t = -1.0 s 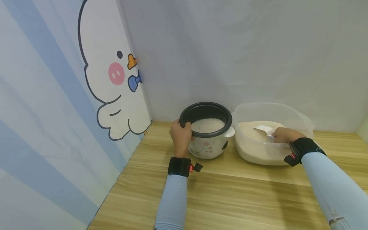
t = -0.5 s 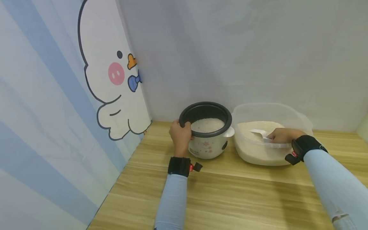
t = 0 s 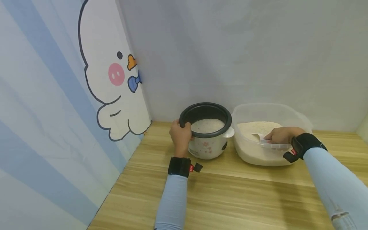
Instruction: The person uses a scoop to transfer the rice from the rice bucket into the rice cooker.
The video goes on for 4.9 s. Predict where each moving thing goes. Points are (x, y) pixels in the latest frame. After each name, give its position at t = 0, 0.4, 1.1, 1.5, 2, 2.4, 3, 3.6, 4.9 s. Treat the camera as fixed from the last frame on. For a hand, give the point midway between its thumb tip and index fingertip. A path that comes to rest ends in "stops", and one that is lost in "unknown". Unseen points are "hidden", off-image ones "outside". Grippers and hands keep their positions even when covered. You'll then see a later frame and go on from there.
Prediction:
white plastic rice scoop: (257, 137) (256, 137) (253, 137) (252, 131) (257, 119) (260, 112) (246, 105) (228, 102) (226, 101)
right hand: (256, 140) (255, 140) (252, 138) (254, 133) (257, 125) (258, 119) (245, 114) (230, 113) (226, 109)

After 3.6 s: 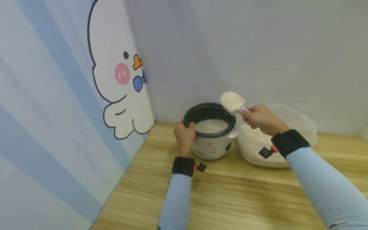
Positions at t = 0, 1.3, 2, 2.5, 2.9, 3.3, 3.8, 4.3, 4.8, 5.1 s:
white plastic rice scoop: (233, 103) (231, 102) (229, 104) (227, 105) (223, 107) (227, 103) (250, 100) (265, 113) (266, 127) (266, 130)
right hand: (234, 114) (230, 110) (229, 113) (229, 115) (228, 117) (233, 113) (253, 111) (264, 124) (267, 132) (266, 137)

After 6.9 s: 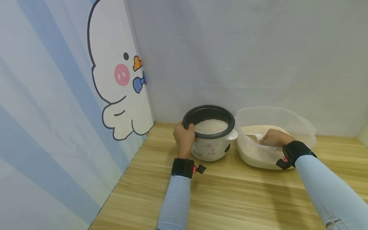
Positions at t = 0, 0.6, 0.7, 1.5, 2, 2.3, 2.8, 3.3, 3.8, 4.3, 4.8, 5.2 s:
white plastic rice scoop: (254, 139) (253, 139) (253, 139) (253, 137) (254, 126) (261, 120) (263, 107) (243, 103) (234, 102) stops
right hand: (255, 143) (251, 143) (251, 142) (253, 138) (256, 130) (260, 126) (257, 116) (242, 113) (232, 114) (230, 116) stops

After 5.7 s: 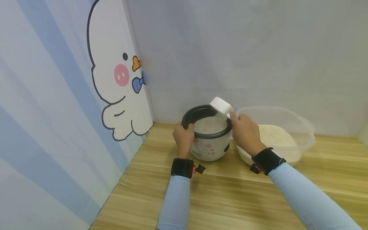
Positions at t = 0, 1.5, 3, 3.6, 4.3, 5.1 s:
white plastic rice scoop: (222, 107) (260, 128) (253, 134) (257, 118) (238, 102) (229, 103)
right hand: (228, 118) (261, 135) (254, 135) (257, 123) (238, 114) (231, 118)

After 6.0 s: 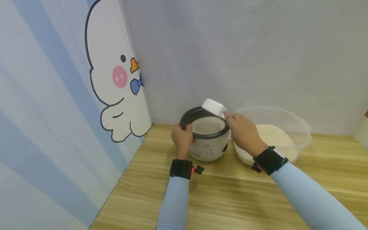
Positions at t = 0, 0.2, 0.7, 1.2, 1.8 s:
white plastic rice scoop: (214, 108) (220, 99) (261, 88) (326, 95) (320, 145)
right hand: (225, 119) (228, 113) (262, 105) (312, 114) (314, 152)

